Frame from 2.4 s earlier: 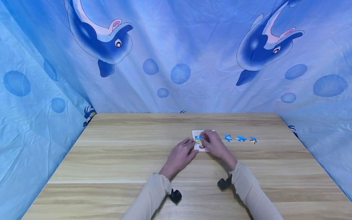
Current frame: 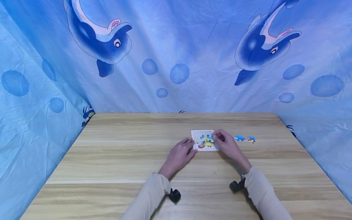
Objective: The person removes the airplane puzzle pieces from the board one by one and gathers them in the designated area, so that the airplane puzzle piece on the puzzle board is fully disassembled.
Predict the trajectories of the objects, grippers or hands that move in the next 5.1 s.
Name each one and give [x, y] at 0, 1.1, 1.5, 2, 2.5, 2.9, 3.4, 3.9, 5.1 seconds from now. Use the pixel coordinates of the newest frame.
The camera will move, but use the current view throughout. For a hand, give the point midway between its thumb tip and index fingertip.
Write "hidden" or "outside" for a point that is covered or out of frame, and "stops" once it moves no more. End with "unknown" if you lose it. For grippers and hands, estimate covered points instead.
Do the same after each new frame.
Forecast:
blue and yellow puzzle piece: [210, 138] [229, 146] [230, 148] stops
right hand: [210, 137] [231, 145] [232, 148] [231, 148] [231, 148] [231, 148] [229, 144] [220, 141] [202, 138]

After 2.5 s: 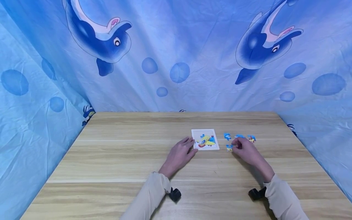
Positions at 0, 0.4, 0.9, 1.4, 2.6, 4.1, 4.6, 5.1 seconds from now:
yellow puzzle piece with blue tabs: [205, 138] [205, 138] [205, 138] [205, 138] [204, 138] [204, 137] [205, 137] [214, 138]
right hand: [232, 147] [231, 148] [230, 143] [220, 140] [202, 137] [202, 136] [204, 134] [214, 135]

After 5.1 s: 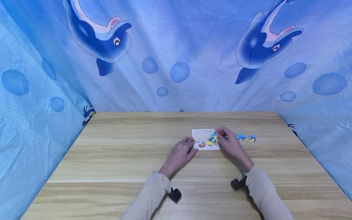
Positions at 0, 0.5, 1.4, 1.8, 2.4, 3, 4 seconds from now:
yellow puzzle piece with blue tabs: [215, 137] [224, 140] [239, 145] [244, 148] stops
right hand: [214, 135] [223, 137] [240, 141] [245, 144] [242, 146] [243, 144] [217, 139]

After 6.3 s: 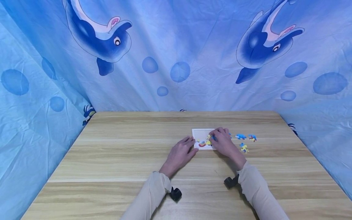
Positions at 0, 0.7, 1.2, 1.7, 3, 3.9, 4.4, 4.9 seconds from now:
yellow, blue and red puzzle piece: [211, 137] [210, 137] [210, 137] [214, 137] [242, 143] [255, 149] stops
right hand: [207, 138] [208, 137] [208, 137] [212, 135] [242, 140] [257, 147] stops

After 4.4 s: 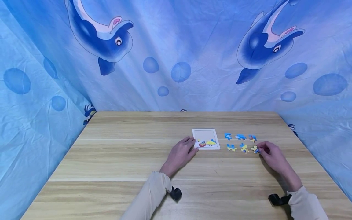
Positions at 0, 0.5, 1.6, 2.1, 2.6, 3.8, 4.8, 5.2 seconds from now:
right hand: [257, 148] [257, 149] [246, 145] [224, 142] [207, 142] [196, 143] stops

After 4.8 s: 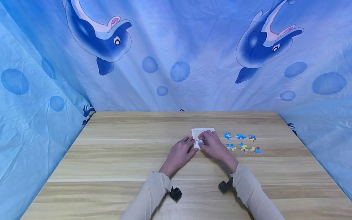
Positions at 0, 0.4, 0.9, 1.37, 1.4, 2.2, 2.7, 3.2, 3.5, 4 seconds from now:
white puzzle piece with red and yellow markings: [198, 144] [198, 144] [198, 143] [199, 143] [199, 143] [208, 144] [218, 147] [226, 151] [230, 154] [235, 161]
right hand: [196, 142] [196, 142] [196, 141] [197, 140] [197, 139] [207, 140] [217, 144] [225, 148] [230, 150] [235, 157]

